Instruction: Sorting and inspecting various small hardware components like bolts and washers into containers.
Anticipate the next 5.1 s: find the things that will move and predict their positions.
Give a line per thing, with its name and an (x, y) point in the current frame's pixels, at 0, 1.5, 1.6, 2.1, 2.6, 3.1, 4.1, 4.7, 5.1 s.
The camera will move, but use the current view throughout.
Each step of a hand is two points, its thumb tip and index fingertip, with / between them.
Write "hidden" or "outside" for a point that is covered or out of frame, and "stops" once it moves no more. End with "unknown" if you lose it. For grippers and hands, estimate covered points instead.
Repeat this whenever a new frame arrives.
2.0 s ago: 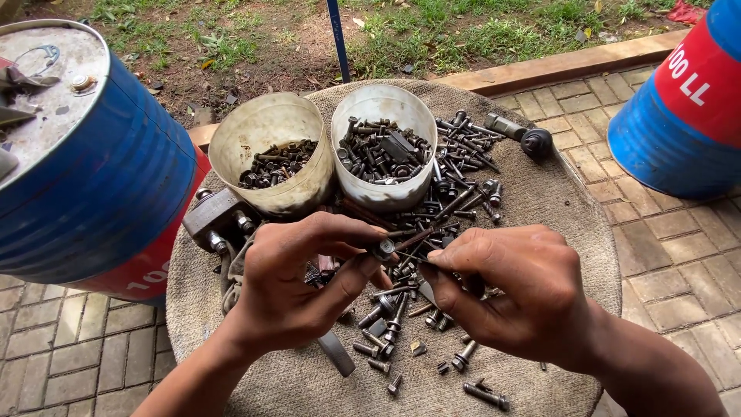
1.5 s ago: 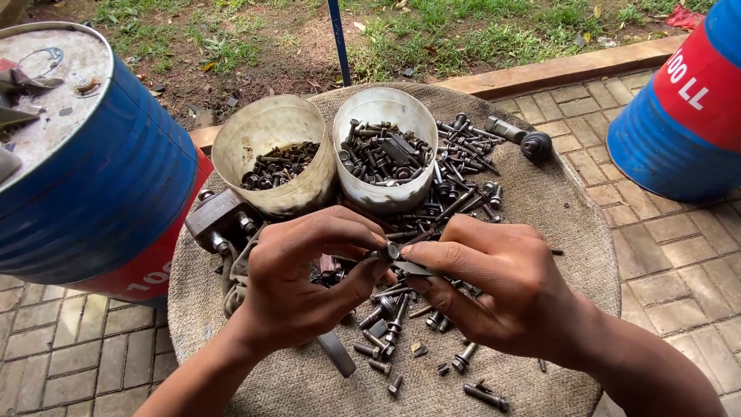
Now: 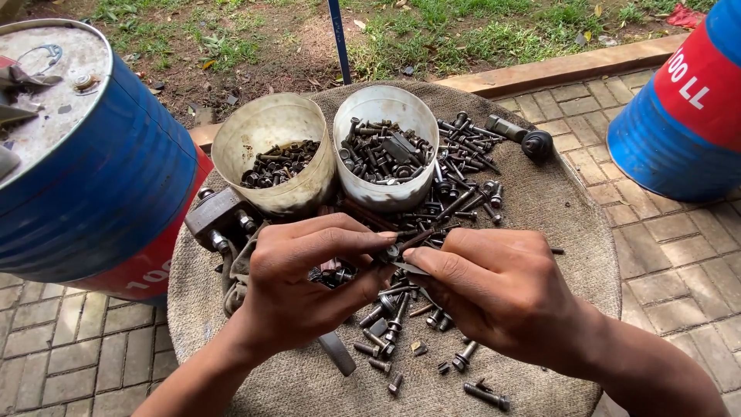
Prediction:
right hand: (426, 276)/(406, 254) (428, 272)/(412, 240) (426, 278)/(406, 246) (421, 279)/(405, 250) (424, 277)/(408, 245) (419, 286)/(398, 273) (423, 286)/(408, 268) stops

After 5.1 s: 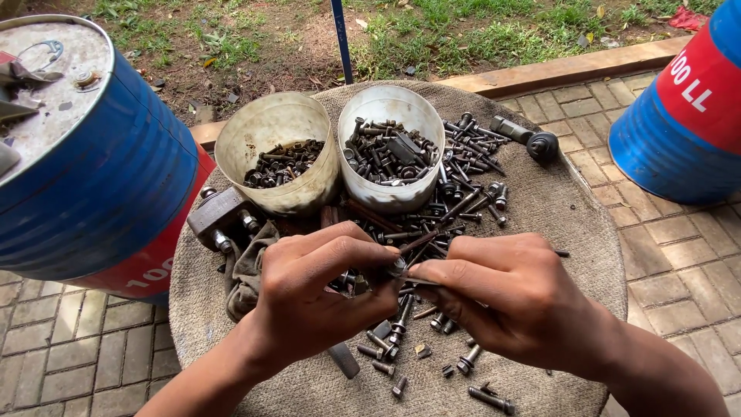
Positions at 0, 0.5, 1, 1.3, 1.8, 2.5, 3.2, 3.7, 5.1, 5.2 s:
steel flange bolt: (396, 266) (393, 268) (392, 271) (390, 271) (405, 272) (397, 262) (402, 273) (407, 281) (388, 232) (380, 219)
flat metal scraper blade: (421, 281) (422, 277) (419, 280) (422, 280) (444, 280) (453, 274) (451, 338) (461, 358) (421, 279) (414, 265)
left hand: (399, 267)/(394, 256) (393, 262)/(392, 260) (389, 269)/(391, 264) (393, 268)/(390, 263) (407, 281)/(395, 261) (400, 256)/(394, 254) (404, 276)/(402, 271) (402, 288)/(404, 280) (384, 236)/(379, 224) (384, 228)/(372, 212)
right hand: (433, 291)/(411, 272) (434, 289)/(416, 264) (426, 289)/(411, 269) (435, 290)/(417, 266) (449, 293)/(424, 265) (421, 305)/(431, 268) (436, 315)/(411, 273) (431, 307)/(415, 283) (423, 271)/(428, 263) (433, 272)/(429, 256)

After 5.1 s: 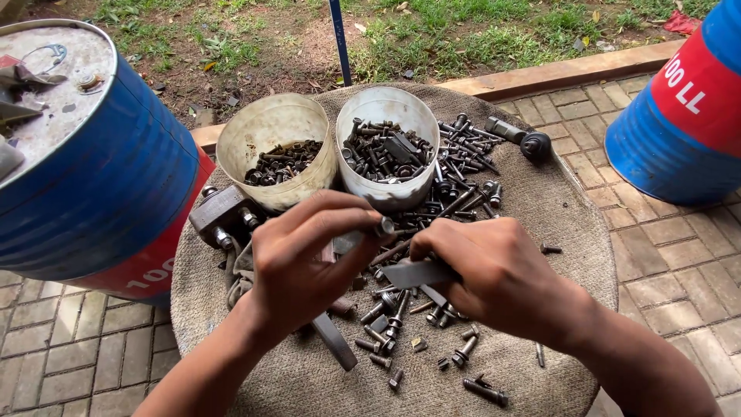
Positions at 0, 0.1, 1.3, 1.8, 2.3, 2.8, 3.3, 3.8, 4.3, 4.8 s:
steel flange bolt: (384, 227) (377, 214) (394, 210) (385, 218) hidden hidden hidden hidden (348, 250) (349, 235)
larger piece of sandpaper: hidden hidden (424, 235) (413, 209) (418, 231) (405, 260) (404, 250) (422, 230) (410, 231) (394, 232)
small scrap of sandpaper: hidden hidden hidden hidden hidden hidden hidden (416, 270) (387, 252) (403, 248)
left hand: (380, 231)/(376, 220) (381, 223)/(369, 208) (405, 229)/(410, 189) (399, 236)/(401, 208) (408, 255)/(393, 238) (407, 282)/(391, 282) (398, 269)/(383, 280) (410, 280)/(411, 271) (404, 266)/(394, 266) (362, 249)/(401, 223)
right hand: (419, 266)/(423, 258) (429, 269)/(425, 253) (431, 237)/(425, 221) (421, 223)/(417, 193) (420, 253)/(415, 233) (404, 273)/(431, 284) (405, 257)/(437, 275) (416, 210)/(440, 243) (401, 273)/(390, 245) (413, 259)/(407, 244)

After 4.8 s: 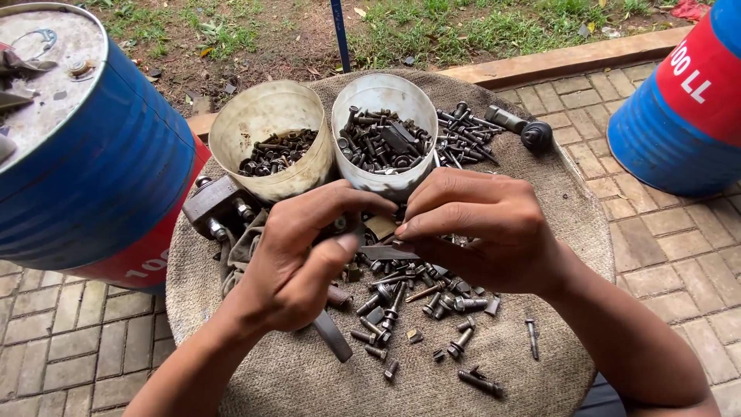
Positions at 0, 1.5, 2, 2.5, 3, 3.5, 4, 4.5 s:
steel flange bolt: (339, 224) hidden hidden hidden (362, 234) (387, 228) (391, 230) (390, 234)
small scrap of sandpaper: (395, 237) (398, 240) (399, 239) (404, 244) (423, 212) (405, 224) (412, 230) (411, 235)
left hand: (352, 238)/(393, 211) (387, 245)/(391, 232) (395, 244)/(391, 238) (395, 250)/(394, 244) (378, 247)/(397, 175) (386, 233)/(404, 203) (387, 237)/(398, 212) (394, 242)/(396, 223)
right hand: (405, 248)/(398, 233) (399, 254)/(396, 246) (405, 239)/(410, 247) (409, 251)/(412, 251) (434, 222)/(429, 212) (411, 235)/(398, 213) (422, 240)/(424, 225) (420, 244)/(419, 228)

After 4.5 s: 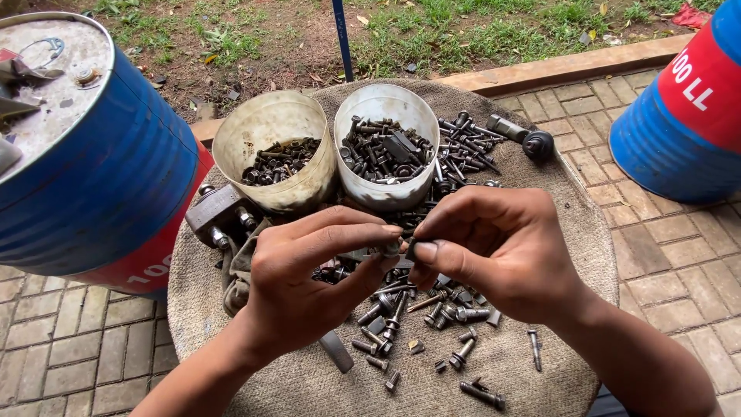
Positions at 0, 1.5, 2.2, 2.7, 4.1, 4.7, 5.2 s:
steel flange bolt: (390, 247) (405, 257) (409, 263) (413, 262) (414, 256) (412, 246) (410, 251)
left hand: (394, 254)/(396, 235) (397, 257)/(404, 246) (404, 268)/(412, 250) (401, 267)/(416, 248) (399, 260)/(416, 246) (397, 254)/(408, 238) (395, 255)/(413, 236)
right hand: (420, 257)/(420, 240) (411, 269)/(423, 264) (421, 262)/(435, 258) (418, 266)/(433, 262) (420, 259)/(436, 262) (420, 235)/(435, 238) (418, 264)/(435, 264)

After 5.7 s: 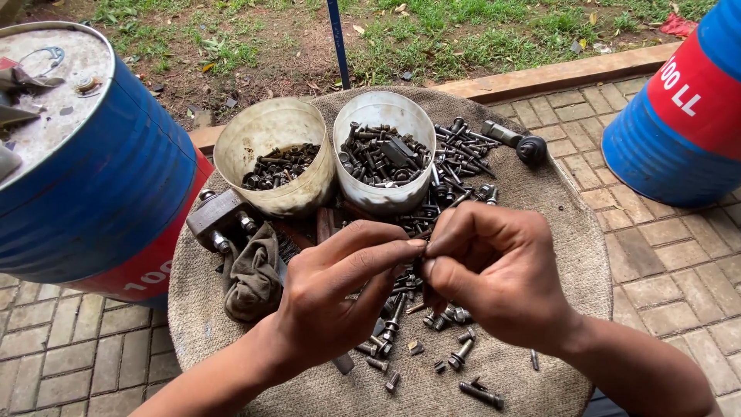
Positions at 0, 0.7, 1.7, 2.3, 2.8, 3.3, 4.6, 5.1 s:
steel flange bolt: (417, 262) (402, 258) (409, 252) (414, 262) (416, 262) (409, 253) (415, 264) (409, 256)
right hand: (420, 266)/(437, 267) (428, 259)/(432, 249) (425, 258)/(425, 257) (423, 266)/(429, 267) (427, 261)/(435, 262) (419, 261)/(418, 265) (424, 263)/(429, 268) (421, 259)/(427, 261)

